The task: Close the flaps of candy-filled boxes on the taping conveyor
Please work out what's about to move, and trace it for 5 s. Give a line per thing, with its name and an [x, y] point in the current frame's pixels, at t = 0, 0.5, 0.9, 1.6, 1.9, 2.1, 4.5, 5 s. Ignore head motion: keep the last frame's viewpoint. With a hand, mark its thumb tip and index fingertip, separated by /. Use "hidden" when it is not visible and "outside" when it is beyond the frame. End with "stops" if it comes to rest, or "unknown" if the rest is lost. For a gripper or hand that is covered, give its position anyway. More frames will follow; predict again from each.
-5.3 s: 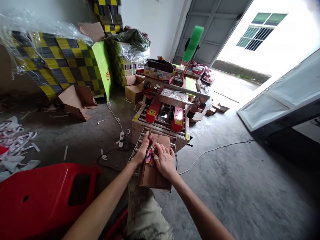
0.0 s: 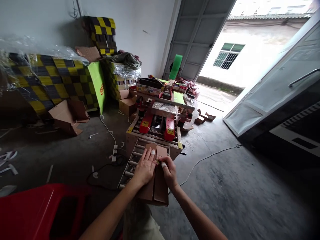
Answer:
left hand: [155, 161]/[154, 151] [153, 163]/[155, 152] [157, 166]/[156, 153] [156, 164]/[158, 160] [156, 167]/[158, 165] [156, 165]/[158, 161] unknown
right hand: [162, 162]/[159, 161] [162, 163]/[163, 153] [162, 163]/[162, 154] [156, 173]/[162, 159] [156, 172]/[161, 159] [149, 173]/[159, 159] unknown

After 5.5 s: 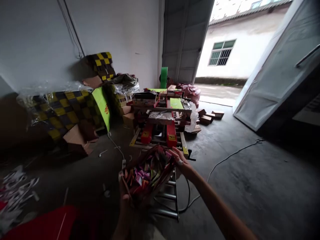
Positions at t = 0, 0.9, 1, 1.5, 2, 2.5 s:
cardboard box of candy: [147, 175] [143, 175] [143, 173] [147, 182] [149, 180] [150, 182]
right hand: [175, 158]/[170, 150] [149, 158]/[149, 157] [149, 157]/[148, 154] [148, 167]/[151, 156] [152, 166]/[153, 156] [152, 168]/[153, 156]

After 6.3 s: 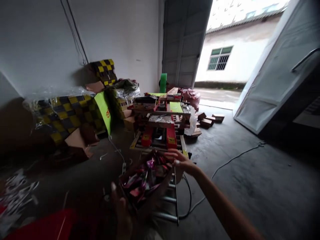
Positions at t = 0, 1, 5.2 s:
right hand: [171, 160]/[166, 152] [152, 167]/[157, 173] [170, 169]/[167, 165]

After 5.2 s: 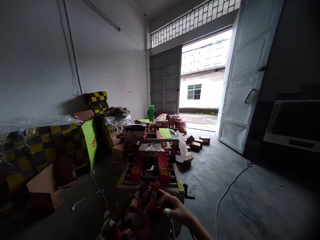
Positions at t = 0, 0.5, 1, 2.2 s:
cardboard box of candy: [138, 215] [139, 216] [139, 235] [142, 231]
right hand: [163, 214]/[160, 207] [167, 220]/[151, 209] [152, 209]/[147, 211] [139, 238]/[130, 221]

